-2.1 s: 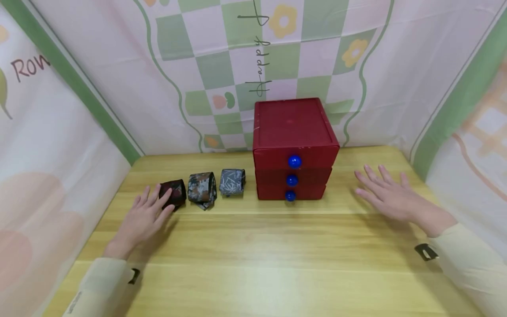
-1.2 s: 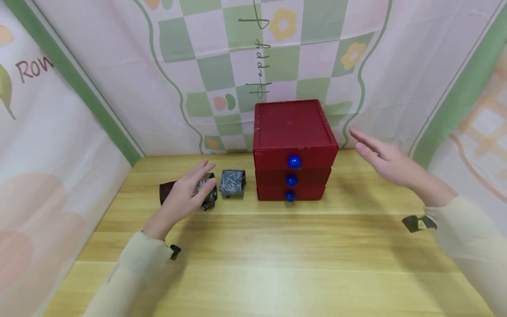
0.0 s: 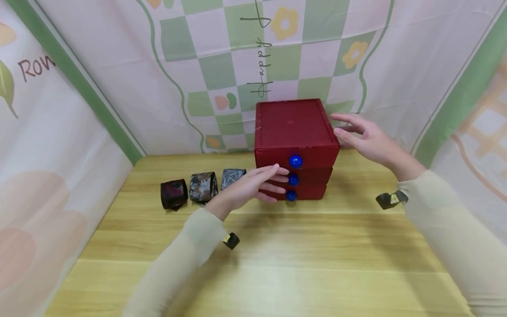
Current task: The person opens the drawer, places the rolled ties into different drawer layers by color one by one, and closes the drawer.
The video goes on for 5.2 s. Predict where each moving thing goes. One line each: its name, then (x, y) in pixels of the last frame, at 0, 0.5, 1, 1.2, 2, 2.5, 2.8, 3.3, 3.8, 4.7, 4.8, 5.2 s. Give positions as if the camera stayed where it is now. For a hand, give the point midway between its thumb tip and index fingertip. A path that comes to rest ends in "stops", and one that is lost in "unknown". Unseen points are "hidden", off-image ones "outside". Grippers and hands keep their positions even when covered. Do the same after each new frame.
left hand: (295, 171) (312, 166) (315, 164) (315, 165) (315, 165) (315, 165) (315, 166) (314, 167) (315, 168) (314, 171) stops
right hand: (344, 124) (334, 126) stops

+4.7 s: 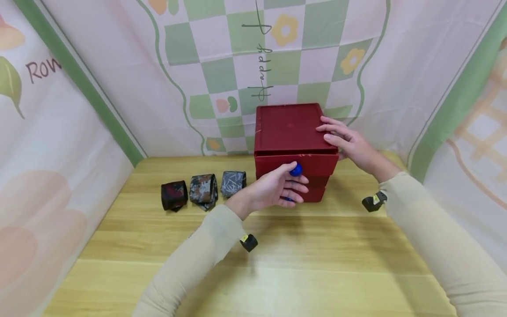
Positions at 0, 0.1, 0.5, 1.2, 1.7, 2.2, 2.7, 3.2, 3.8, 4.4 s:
red drawer with blue knob: (296, 165) (296, 165) (296, 165) (298, 167) (298, 169) (300, 175) (302, 180) (302, 185) (303, 188) (303, 192)
left hand: (313, 173) (314, 173) (316, 174) (317, 178) (318, 185) (317, 195) (320, 203) (322, 213) (322, 220) (323, 230)

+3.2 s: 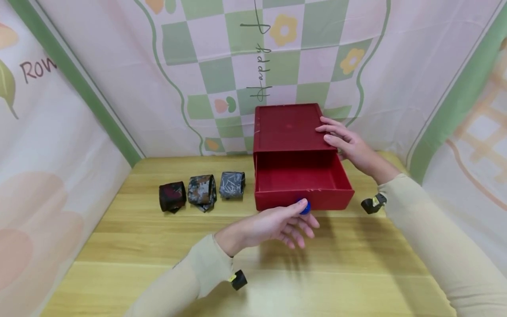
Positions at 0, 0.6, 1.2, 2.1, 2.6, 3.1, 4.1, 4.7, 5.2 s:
left hand: (322, 216) (322, 222) (323, 233) (322, 232) (321, 232) (321, 239) (294, 221) (240, 191) (196, 167)

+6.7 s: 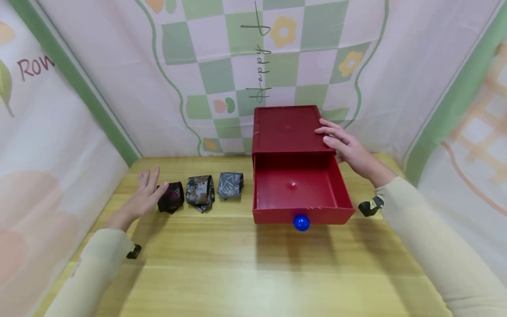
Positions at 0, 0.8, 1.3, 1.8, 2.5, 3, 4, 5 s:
left hand: (172, 174) (172, 177) (169, 176) (172, 181) (181, 190) (187, 194) (187, 196) (181, 195)

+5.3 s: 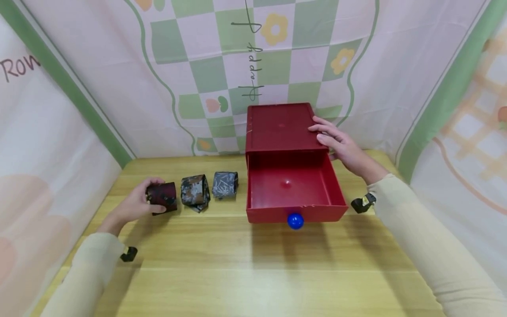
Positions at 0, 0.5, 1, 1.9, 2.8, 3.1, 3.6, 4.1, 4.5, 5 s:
dark maroon rolled tie: (162, 197) (165, 189) (167, 184) (173, 184) (195, 178) (198, 175) (210, 166) (231, 147) (246, 154) (263, 159)
left hand: (176, 195) (178, 184) (178, 178) (185, 174) (207, 170) (211, 166) (222, 155) (240, 136) (257, 141) (276, 141)

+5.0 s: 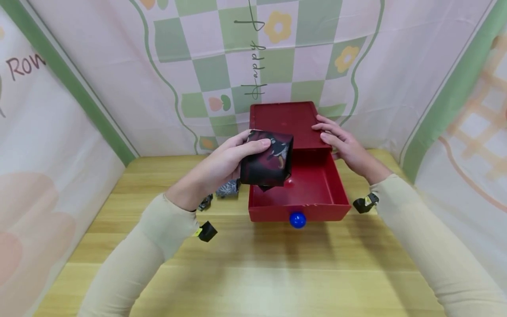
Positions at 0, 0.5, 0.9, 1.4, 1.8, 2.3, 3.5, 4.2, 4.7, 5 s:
dark maroon rolled tie: (266, 158) (276, 163) (281, 167) (287, 173) (287, 174) (286, 175) (290, 179) stops
left hand: (279, 140) (289, 146) (294, 150) (302, 159) (304, 160) (302, 162) (300, 168) (300, 180) stops

